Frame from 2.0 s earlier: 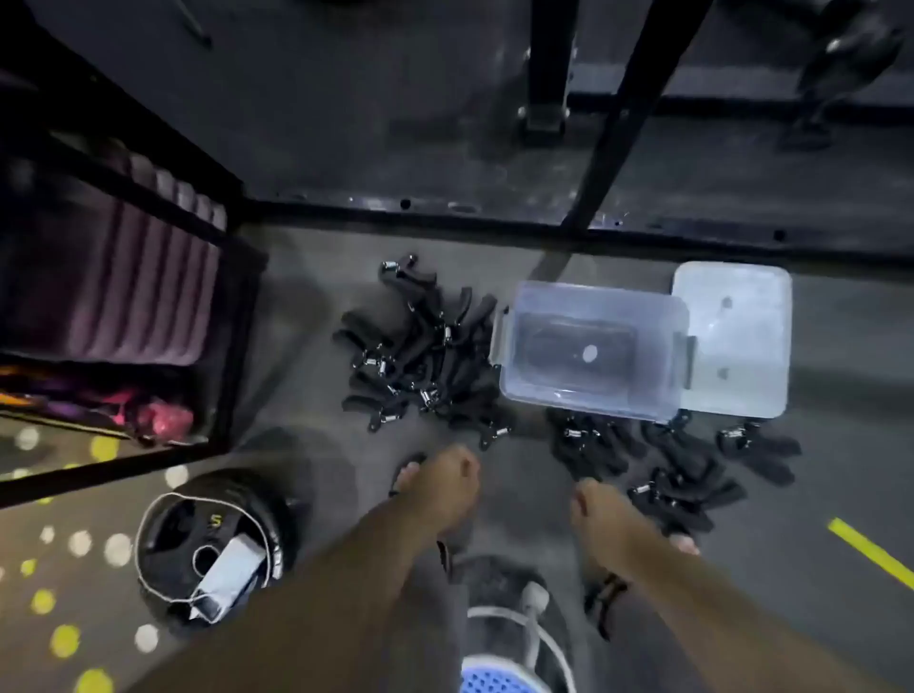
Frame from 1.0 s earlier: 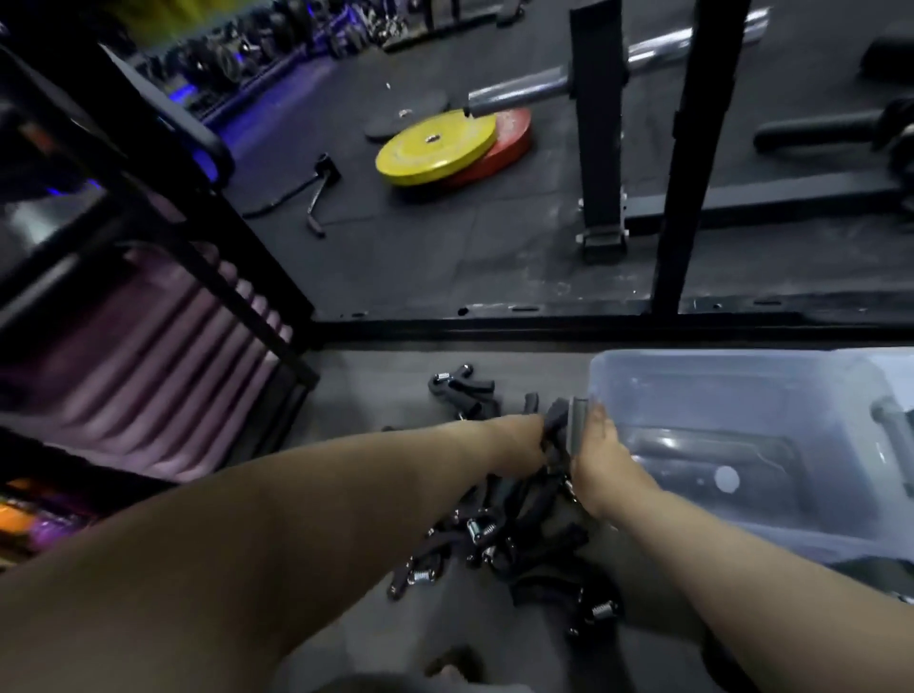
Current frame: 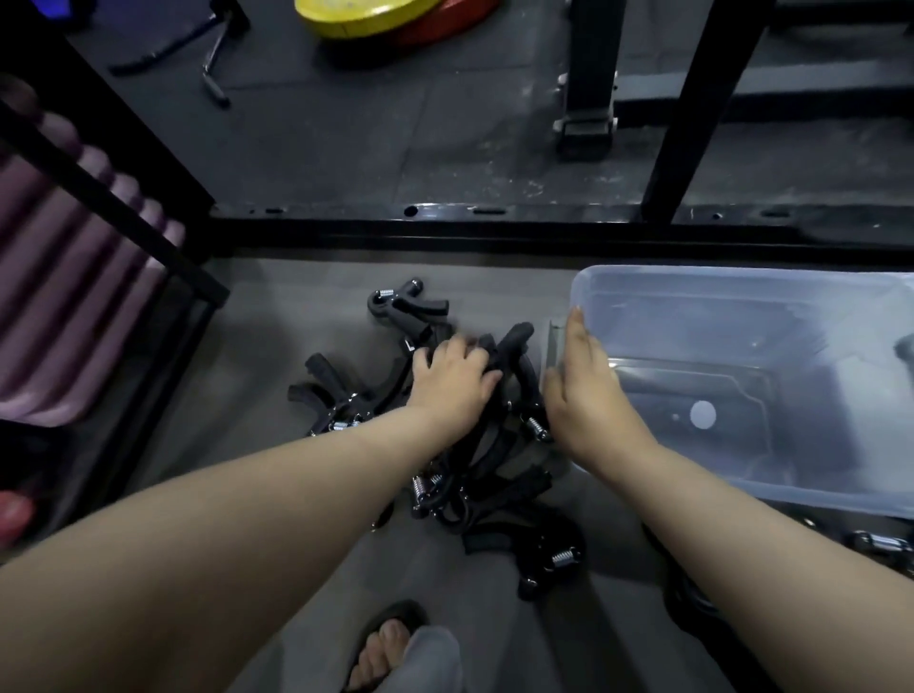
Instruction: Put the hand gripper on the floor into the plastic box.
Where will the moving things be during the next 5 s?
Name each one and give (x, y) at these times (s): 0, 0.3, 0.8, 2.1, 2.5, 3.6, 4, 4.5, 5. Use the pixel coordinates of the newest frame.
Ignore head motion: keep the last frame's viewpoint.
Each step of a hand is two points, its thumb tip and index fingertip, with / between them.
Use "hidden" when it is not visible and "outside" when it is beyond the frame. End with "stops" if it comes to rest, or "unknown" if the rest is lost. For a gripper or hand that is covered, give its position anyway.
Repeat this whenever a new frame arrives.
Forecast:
black hand gripper: (500, 356) (481, 325) (676, 281) (630, 398) stops
black hand gripper: hidden hidden hidden hidden (449, 373) (424, 347) (466, 338) (530, 309) (719, 353)
left hand: (495, 369)/(481, 366) (452, 261)/(446, 297) (612, 207)/(602, 235) (510, 358)/(494, 358) (445, 384)/(449, 371) (415, 334)/(419, 362) (449, 323)/(455, 361) (521, 289)/(515, 356) (734, 334)/(700, 401)
right hand: (554, 366)/(574, 307) (555, 367)/(577, 307) (705, 305)/(712, 312) (538, 338)/(559, 305) (543, 358)/(551, 323) (549, 397)/(552, 343) (616, 470)/(569, 373) (587, 385)/(568, 415) (797, 344)/(680, 391)

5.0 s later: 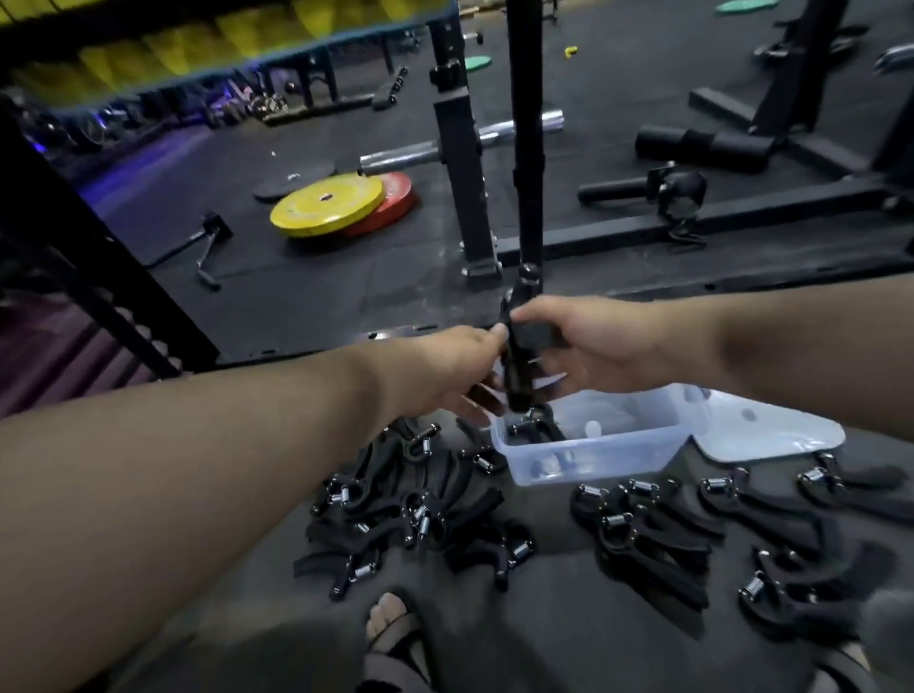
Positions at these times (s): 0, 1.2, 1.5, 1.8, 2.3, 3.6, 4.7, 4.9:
black hand gripper: (520, 346) (591, 420) (583, 411) (583, 412) (579, 408) (573, 411) (526, 360) (526, 360)
black hand gripper: (431, 494) hidden hidden hidden hidden hidden (443, 480) (427, 418)
left hand: (507, 330)/(516, 365) (503, 401)/(507, 383) (503, 399)/(508, 385) (504, 400)/(508, 386) (504, 401)/(507, 389) (498, 395)/(501, 378) (460, 453)/(450, 461) (411, 390)/(408, 403)
right hand: (512, 323)/(493, 350) (611, 397)/(606, 395) (568, 439)/(563, 442) (575, 437)/(567, 432) (567, 432)/(572, 419) (588, 432)/(595, 422) (472, 417)/(493, 372) (471, 410)/(492, 374)

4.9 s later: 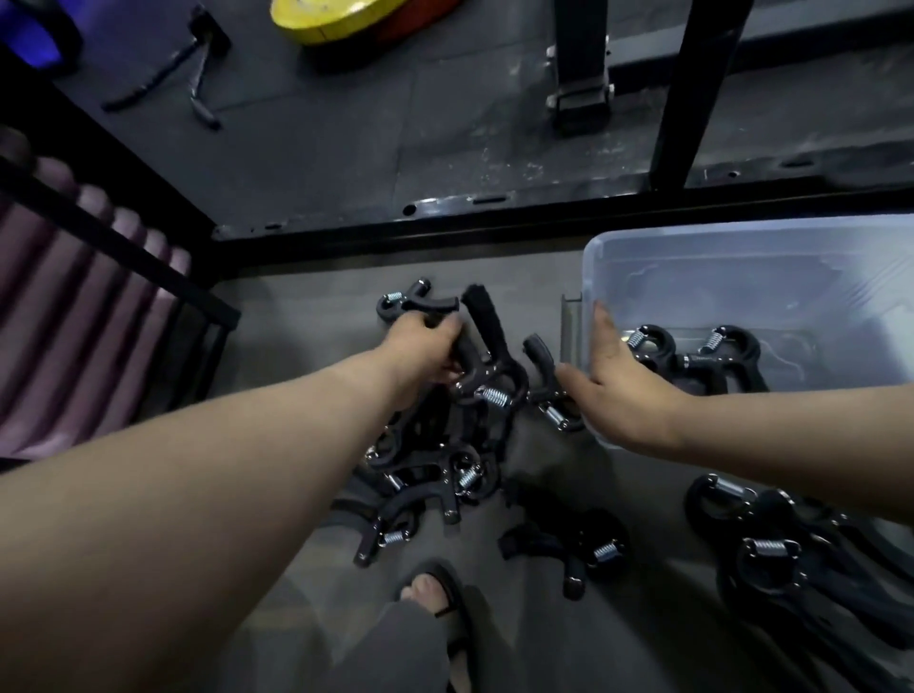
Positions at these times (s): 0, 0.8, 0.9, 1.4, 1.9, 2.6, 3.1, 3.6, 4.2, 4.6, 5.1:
black hand gripper: (483, 363) (656, 205) (683, 252) (657, 356) (647, 364) (646, 369) (638, 369) (653, 365) stops
black hand gripper: (457, 361) (457, 361) (457, 361) (457, 361) (457, 361) (457, 361) (457, 361) (457, 361) (457, 361) (457, 343) (456, 294)
left hand: (460, 314)/(455, 332) (627, 236)/(615, 216) (654, 269)/(652, 243) (605, 335)/(591, 269) (605, 336)/(594, 267) (603, 337)/(592, 268) (603, 338)/(592, 272) (484, 396)/(469, 375) (485, 416)/(490, 391) (487, 370)/(486, 351) (412, 249)/(420, 257)
right hand: (556, 363)/(597, 300) (692, 167)/(627, 236) (682, 223)/(647, 267) (670, 364)/(667, 370) (662, 380)/(675, 381) (661, 404)/(688, 367) (649, 414)/(678, 374) (573, 327)/(583, 296) (557, 351)/(587, 282) (558, 349)/(587, 284) (561, 346)/(576, 305)

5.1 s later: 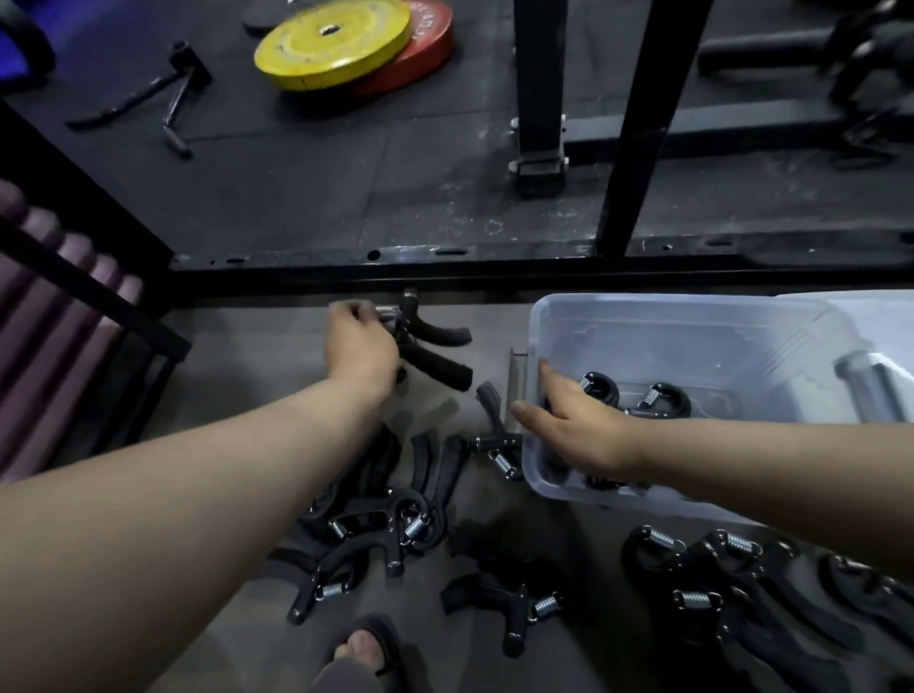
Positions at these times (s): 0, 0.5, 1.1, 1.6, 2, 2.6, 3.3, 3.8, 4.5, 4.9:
black hand gripper: (410, 343) (565, 293) (694, 393) (677, 431) (672, 434) (669, 432) (664, 429) (664, 424) (676, 431) (676, 431)
left hand: (369, 299)/(377, 306) (512, 202)/(517, 232) (553, 380)/(556, 344) (579, 409)/(576, 362) (571, 410)/(577, 367) (570, 410)/(575, 373) (560, 411)/(571, 371) (564, 410)/(573, 369) (560, 444)/(557, 398) (558, 442)/(557, 393)
right hand: (505, 401)/(522, 360) (538, 365)/(611, 267) (696, 398)/(699, 391) (680, 421)/(682, 432) (678, 414)/(684, 417) (687, 438)/(696, 422) (674, 444)/(679, 444) (637, 434)/(640, 404) (684, 521)/(657, 456) (741, 692)/(727, 557)

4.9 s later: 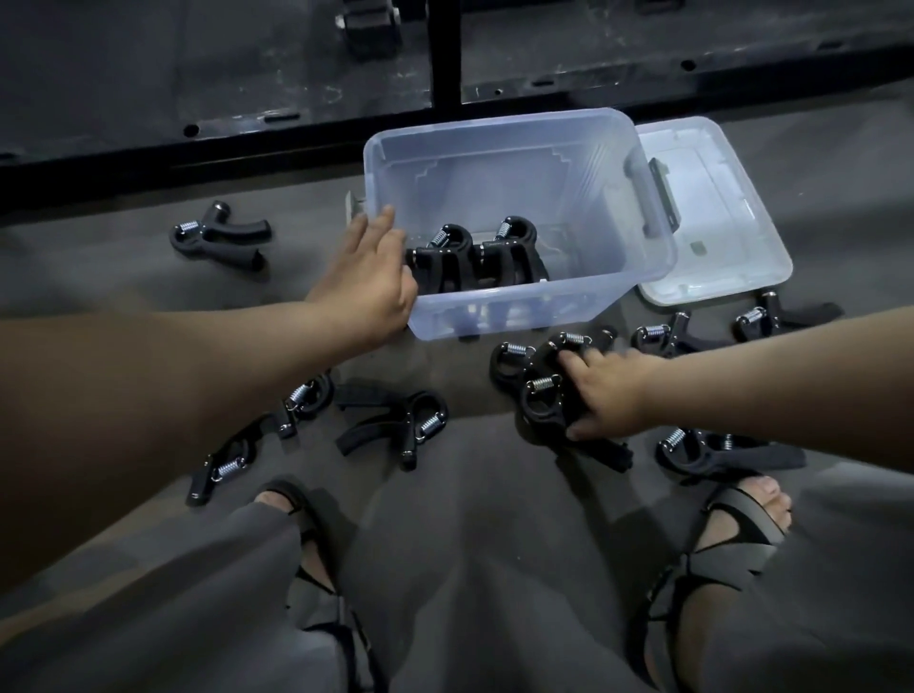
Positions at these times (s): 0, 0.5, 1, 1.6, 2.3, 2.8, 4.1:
black hand gripper: (568, 412) (536, 419) (487, 179) (448, 248) (442, 266) (441, 259) (451, 257)
left hand: (402, 264)/(398, 223) (402, 253)/(394, 205) (389, 219)/(381, 170) (391, 223)/(388, 175) (390, 226)/(389, 178) (391, 226)/(388, 176) (281, 265)/(273, 250)
right hand: (574, 433)/(564, 347) (542, 433)/(539, 414) (501, 189)/(464, 205) (455, 234)/(466, 228) (470, 280)/(479, 265) (453, 271)/(472, 249) (337, 224)/(349, 160)

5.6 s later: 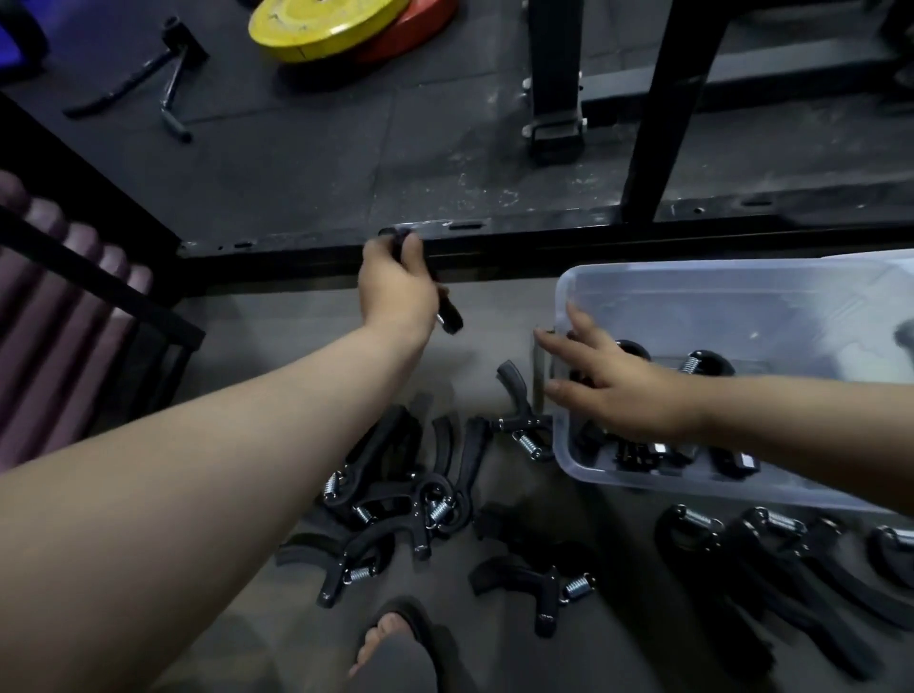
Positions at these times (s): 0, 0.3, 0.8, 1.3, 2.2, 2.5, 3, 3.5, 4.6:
black hand gripper: (418, 274) (546, 226) (758, 348) (734, 396) (708, 403) (710, 404) (705, 401) (705, 402) (691, 385)
left hand: (406, 232)/(405, 242) (563, 251)/(550, 215) (621, 400)/(686, 361) (598, 374)/(617, 327) (595, 379)/(618, 328) (594, 383)/(617, 332) (591, 383)/(619, 331) (596, 381)/(610, 328) (497, 438)/(489, 403)
right hand: (542, 384)/(533, 328) (616, 292)/(576, 329) (728, 359)/(716, 362) (741, 396)/(761, 411) (727, 430)/(745, 436) (729, 388)/(741, 415) (729, 420)/(733, 414) (723, 400)/(735, 418) (526, 389)/(551, 309)

